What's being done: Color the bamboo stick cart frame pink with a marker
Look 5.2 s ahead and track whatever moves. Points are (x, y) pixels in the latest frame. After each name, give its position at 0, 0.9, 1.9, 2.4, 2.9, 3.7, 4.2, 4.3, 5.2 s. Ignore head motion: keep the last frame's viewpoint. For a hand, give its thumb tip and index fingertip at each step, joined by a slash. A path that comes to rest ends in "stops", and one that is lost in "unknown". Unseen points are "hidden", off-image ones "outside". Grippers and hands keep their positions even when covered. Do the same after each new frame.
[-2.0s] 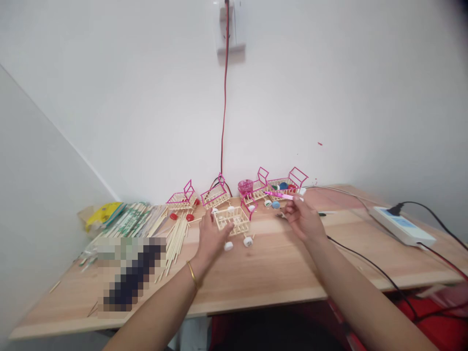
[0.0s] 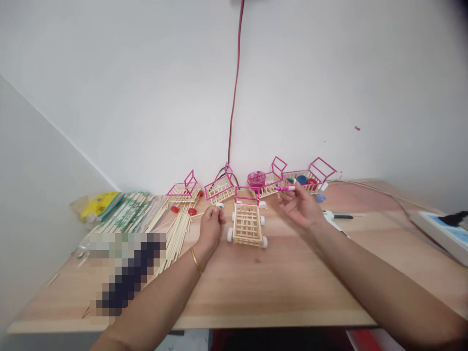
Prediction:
bamboo stick cart with pink handle and white wheels: (248, 223) (248, 223) (247, 221) (246, 220) (242, 215) (244, 218) (244, 217) (244, 216) hidden
pink and white marker: (286, 189) (286, 193) (282, 201) (283, 197) (322, 144) (323, 157) (257, 171) (256, 172) (278, 188)
right hand: (292, 178)/(295, 190) (292, 180)/(293, 189) (283, 189)/(282, 194) (288, 183)/(285, 191) (347, 125)/(334, 140) (337, 148)/(333, 152) (255, 170)/(258, 173) (253, 171)/(257, 176) (289, 181)/(284, 182)

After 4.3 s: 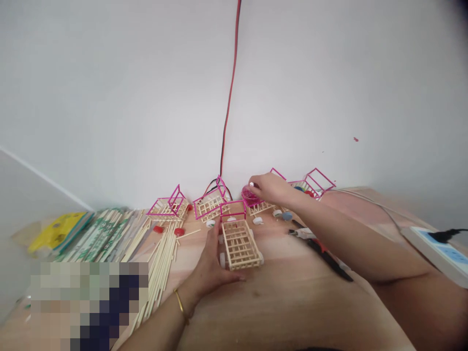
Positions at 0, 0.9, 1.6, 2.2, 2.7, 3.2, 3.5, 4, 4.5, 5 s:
pink and white marker: (252, 187) (278, 211) (275, 219) (276, 220) (279, 214) (279, 215) (277, 216) (276, 215) (276, 222) (275, 224)
right hand: (248, 186)/(252, 191) (291, 205)/(285, 203) (283, 214)/(277, 213) (283, 215)/(278, 215) (289, 210)/(284, 208) (290, 212)/(282, 211) (288, 214)/(279, 211) (288, 213)/(280, 210) (288, 217)/(279, 217) (287, 220)/(278, 220)

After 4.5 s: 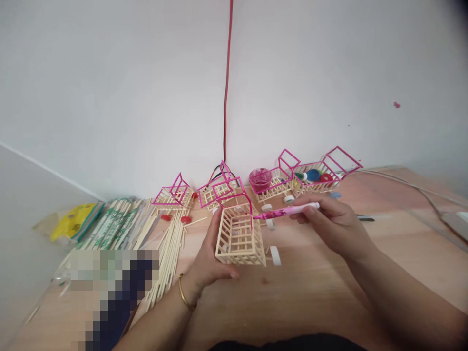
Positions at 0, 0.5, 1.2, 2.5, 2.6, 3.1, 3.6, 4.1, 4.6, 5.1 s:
bamboo stick cart with pink handle and white wheels: (240, 232) (239, 231) (239, 231) (242, 227) (245, 227) (248, 232) (252, 236) (252, 238) (251, 235) (250, 233)
pink and white marker: (287, 211) (286, 214) (285, 213) (289, 216) (288, 216) (289, 220) (288, 207) (289, 210) (291, 218) (290, 217)
left hand: (231, 282)/(220, 209) (230, 282)/(219, 208) (231, 280)/(220, 207) (246, 273)/(220, 205) (248, 273)/(222, 206) (252, 274)/(228, 209) (253, 281)/(232, 212) (254, 282)/(233, 213) (253, 279)/(232, 212) (252, 276)/(231, 211)
right hand: (302, 206)/(291, 205) (300, 209)/(289, 208) (302, 210)/(291, 208) (300, 212)/(293, 212) (299, 212)/(293, 210) (297, 215)/(291, 217) (296, 205)/(290, 204) (296, 208)/(291, 208) (299, 216)/(293, 215) (299, 216)/(295, 216)

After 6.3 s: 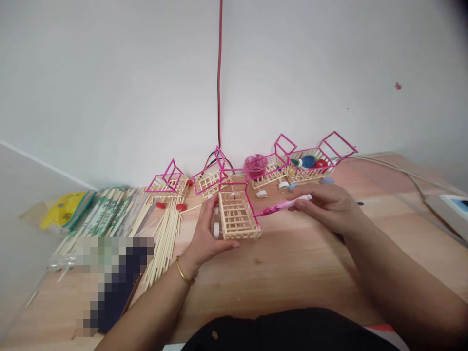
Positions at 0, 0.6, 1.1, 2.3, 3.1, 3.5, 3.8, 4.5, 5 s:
bamboo stick cart with pink handle and white wheels: (237, 212) (234, 208) (234, 208) (251, 227) (254, 232) (251, 228) (247, 230) (242, 217) (241, 216)
pink and white marker: (284, 206) (288, 207) (287, 203) (288, 188) (293, 177) (262, 156) (255, 161) (291, 189) (285, 193)
left hand: (239, 247)/(218, 193) (234, 243)/(214, 192) (234, 244)/(214, 192) (243, 243)/(219, 195) (247, 255)/(244, 209) (244, 251)/(237, 209) (246, 258)/(240, 215) (239, 240)/(227, 201) (240, 237)/(229, 203)
right hand: (294, 201)/(287, 202) (297, 202)/(293, 203) (297, 198)/(292, 198) (299, 183)/(295, 180) (305, 173)/(297, 173) (262, 153)/(261, 155) (256, 159)/(258, 162) (305, 184)/(299, 185) (294, 190)/(289, 189)

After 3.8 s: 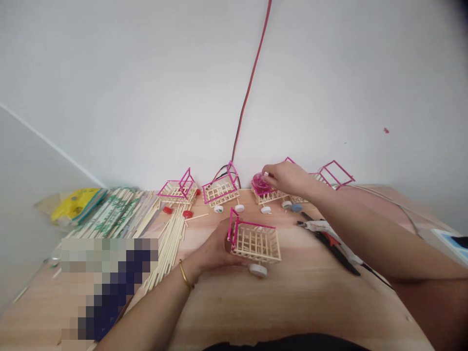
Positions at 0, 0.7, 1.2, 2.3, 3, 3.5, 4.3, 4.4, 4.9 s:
bamboo stick cart with pink handle and white wheels: (254, 242) (248, 229) stops
pink and white marker: (264, 177) (297, 207) (292, 210) (297, 227) (296, 224) (293, 214) stops
left hand: (252, 269)/(248, 226) (245, 251)/(234, 212) stops
right hand: (265, 176)/(267, 179) (311, 202)/(305, 204) (300, 207)/(295, 206) (304, 221)/(300, 222) (305, 224)/(299, 222) (303, 215)/(296, 211) stops

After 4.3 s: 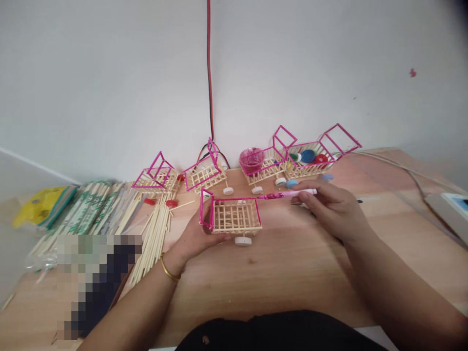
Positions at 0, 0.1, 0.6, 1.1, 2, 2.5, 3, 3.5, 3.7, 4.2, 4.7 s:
bamboo stick cart with pink handle and white wheels: (235, 215) (234, 215) (234, 216) (234, 215) (234, 216) (235, 214) (234, 214) (235, 214) (235, 212) (238, 228) (239, 229)
pink and white marker: (288, 194) (286, 194) (286, 196) (287, 199) (291, 213) (290, 183) (255, 148) (255, 152) (265, 147) (250, 206) (244, 207)
left hand: (233, 237)/(222, 198) (233, 238)/(222, 199) (232, 237)/(220, 198) (233, 237)/(220, 197) (233, 237)/(222, 199) (233, 237)/(217, 195) (231, 245)/(219, 195) (231, 243)/(222, 197) (229, 238)/(221, 198) (230, 255)/(231, 204) (231, 256)/(233, 206)
right hand: (298, 193)/(291, 191) (297, 194)/(291, 191) (298, 195)/(291, 192) (297, 196)/(290, 194) (300, 205)/(296, 209) (302, 183)/(296, 176) (253, 147)/(253, 149) (254, 149)/(252, 153) (272, 145)/(268, 143) (263, 208)/(253, 203) (256, 209)/(247, 203)

